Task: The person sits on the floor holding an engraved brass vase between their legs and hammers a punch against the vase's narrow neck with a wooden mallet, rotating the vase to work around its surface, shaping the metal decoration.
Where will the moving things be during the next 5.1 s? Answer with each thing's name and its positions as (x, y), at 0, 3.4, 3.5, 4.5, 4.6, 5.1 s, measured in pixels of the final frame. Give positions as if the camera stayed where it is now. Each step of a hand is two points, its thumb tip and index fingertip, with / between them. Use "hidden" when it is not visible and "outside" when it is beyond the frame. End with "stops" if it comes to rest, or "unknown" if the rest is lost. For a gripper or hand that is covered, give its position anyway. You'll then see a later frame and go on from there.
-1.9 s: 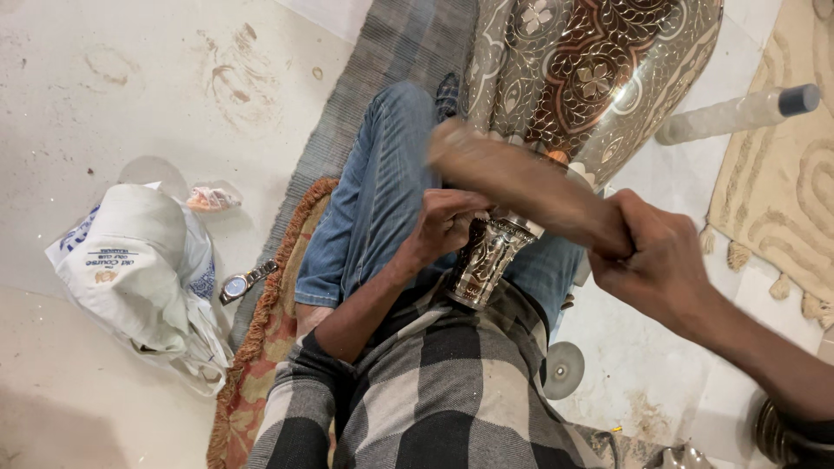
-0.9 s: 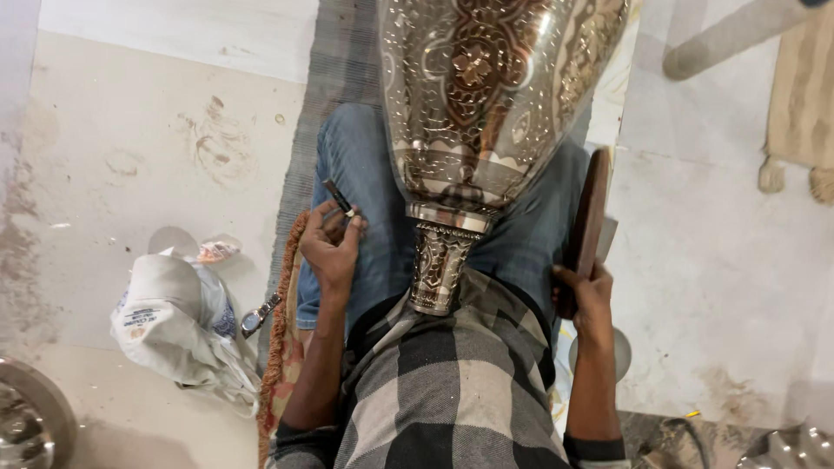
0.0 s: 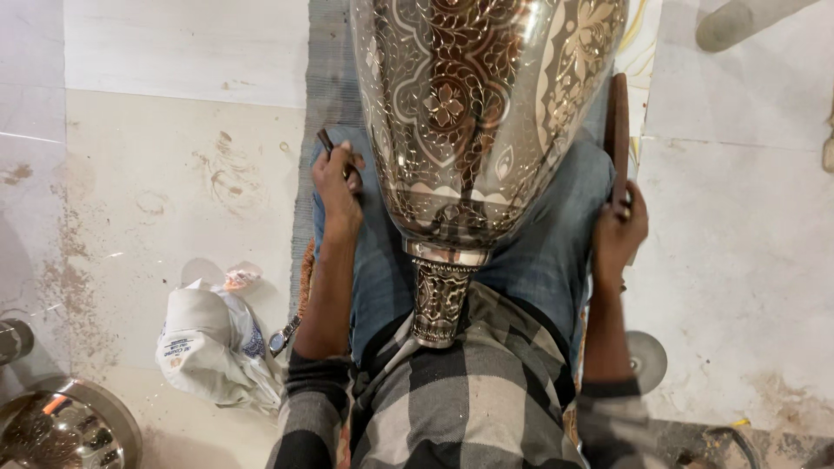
engraved brass vase: (476, 111) (467, 173) (468, 177) (486, 214) stops
wooden mallet stick: (618, 163) (611, 164) (611, 164) (627, 195) (634, 197) (663, 248)
small metal punch: (332, 151) hidden hidden (463, 324) (460, 323) (482, 340)
left hand: (345, 128)/(347, 136) (362, 93)/(324, 62) (362, 96)/(324, 63) (477, 345)/(471, 319) (479, 341)/(468, 314) (472, 353)/(487, 320)
right hand: (602, 199)/(620, 172) (473, 332)/(439, 296) (481, 324)/(457, 286) (618, 220)/(630, 186) (634, 214)/(623, 214) (592, 314)/(590, 298)

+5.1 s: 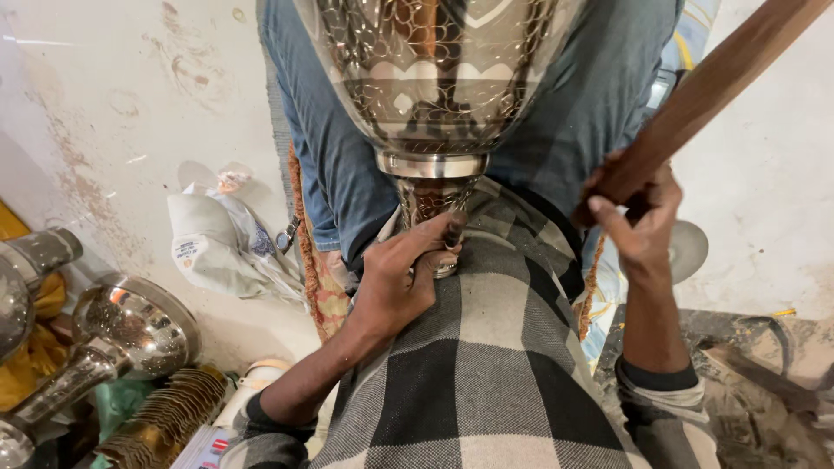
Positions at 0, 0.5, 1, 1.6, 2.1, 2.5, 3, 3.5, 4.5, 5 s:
wooden mallet stick: (697, 98) (578, 223) (581, 242) (611, 209) (584, 221) (576, 218) (578, 209) (551, 210) (517, 204) (493, 176)
small metal punch: (452, 233) (482, 242) (480, 242) (477, 243) (475, 242) (471, 241) (469, 245) (453, 249) (439, 250) (447, 244)
left hand: (443, 247)/(456, 211) (441, 272)/(471, 230) (440, 271)/(479, 232) (437, 273)/(466, 231) (436, 277)/(462, 230) (432, 275)/(457, 230) (428, 275)/(455, 234) (426, 271)/(450, 230) (420, 264)/(437, 228) (418, 262)/(438, 228)
right hand: (598, 198)/(602, 177) (566, 267)/(561, 233) (600, 260)/(601, 250) (607, 263)/(605, 235) (618, 256)/(618, 223) (613, 255)/(607, 226) (620, 251)/(613, 217) (623, 245)/(614, 206) (618, 242)/(603, 202) (592, 231)/(576, 180)

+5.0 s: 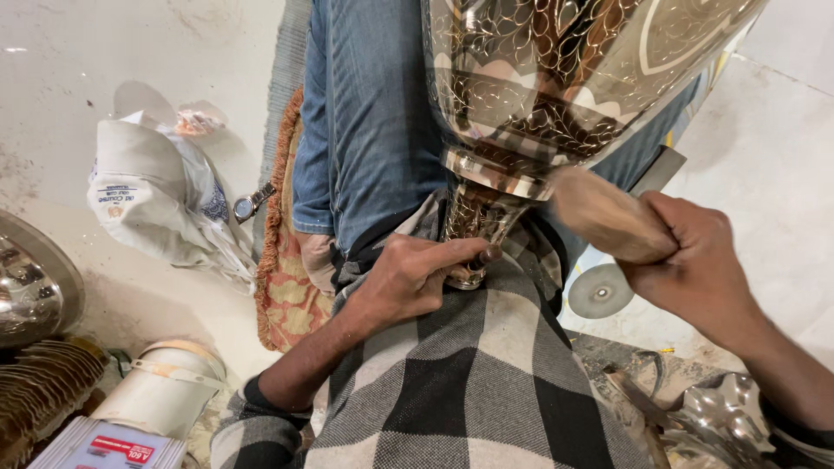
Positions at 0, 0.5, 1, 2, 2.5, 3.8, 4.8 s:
wooden mallet stick: (623, 221) (594, 235) (608, 211) (577, 208) (598, 227) (540, 194) (609, 199)
small metal punch: (482, 257) (466, 259) (468, 248) (458, 247) hidden (438, 240) (481, 242)
left hand: (444, 267)/(481, 241) (437, 262)/(476, 242) (428, 258)/(466, 237) (428, 250)/(463, 236) (432, 251)/(457, 242) (425, 241)/(443, 234) (468, 264)/(482, 228)
right hand: (620, 273)/(615, 228) (618, 272)/(618, 241) (605, 274)/(603, 241) (605, 265)/(599, 235) (616, 255)/(617, 225) (575, 253)/(574, 228) (530, 254)/(537, 243)

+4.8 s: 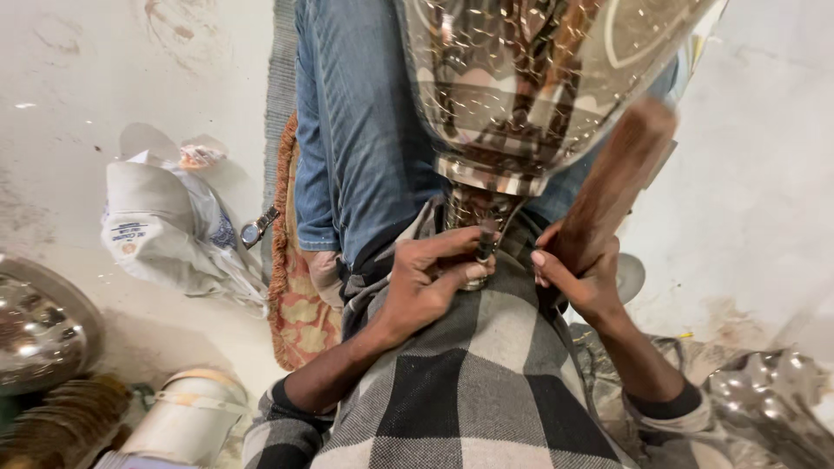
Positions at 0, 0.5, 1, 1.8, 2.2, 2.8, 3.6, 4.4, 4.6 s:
wooden mallet stick: (607, 189) (553, 249) (695, 214) (595, 258) (600, 265) (595, 265) (597, 273) (594, 255) (597, 252)
small metal punch: (486, 242) (517, 267) (513, 261) (509, 263) (511, 264) (512, 266) (517, 266) (525, 263) (506, 271)
left hand: (475, 266)/(485, 229) (472, 282)/(512, 253) (472, 278)/(509, 250) (465, 283)/(503, 250) (464, 284)/(507, 250) (463, 289)/(509, 250) (466, 292)/(515, 253) (474, 284)/(519, 251) (470, 276)/(507, 253)
right hand: (535, 251)/(541, 240) (560, 283)/(574, 264) (613, 273)/(615, 272) (616, 286)/(620, 274) (620, 297)/(624, 276) (619, 299)/(619, 271) (619, 304)/(619, 282) (617, 294)/(617, 271) (605, 288)/(615, 267)

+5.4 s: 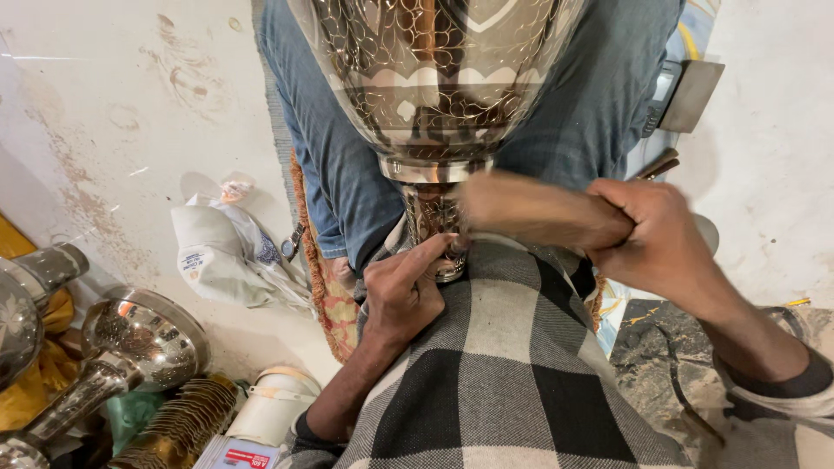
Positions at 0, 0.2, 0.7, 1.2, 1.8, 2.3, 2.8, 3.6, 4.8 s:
wooden mallet stick: (560, 212) (570, 212) (569, 227) (572, 216) (579, 221) (603, 216) (575, 226) (602, 198) (570, 195)
right hand: (593, 246)/(585, 215) (599, 250)/(596, 212) (604, 243)/(605, 215) (614, 249)/(608, 215) (618, 255)/(608, 211) (596, 255)/(592, 224) (606, 252)/(609, 227) (619, 229)/(624, 208) (606, 232)/(600, 196)

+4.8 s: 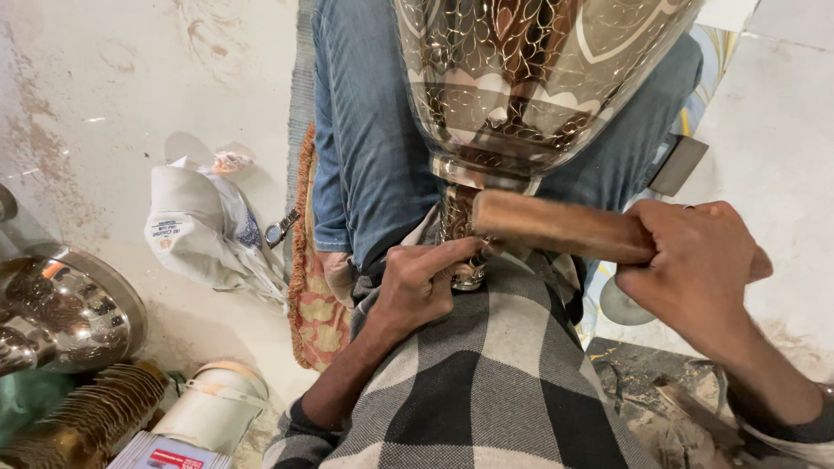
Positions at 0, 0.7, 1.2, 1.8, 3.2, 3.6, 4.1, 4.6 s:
wooden mallet stick: (599, 233) (590, 234) (620, 231) (602, 236) (558, 221) (620, 148) (532, 213) (531, 221)
small metal punch: (486, 250) (486, 248) (489, 249) (488, 250) (461, 243) (461, 242) (459, 245) (454, 255)
left hand: (461, 257)/(478, 238) (457, 257)/(479, 239) (452, 259)/(478, 240) (457, 255)/(481, 241) (444, 249)/(455, 230) (446, 246)/(458, 227) (442, 249)/(455, 228) (433, 256)/(454, 234)
right hand: (628, 272)/(627, 239) (621, 274)/(621, 240) (603, 262)/(610, 251) (633, 277)/(629, 242) (561, 273)/(580, 247) (564, 245)/(575, 232) (574, 261)/(577, 230) (567, 261)/(570, 223)

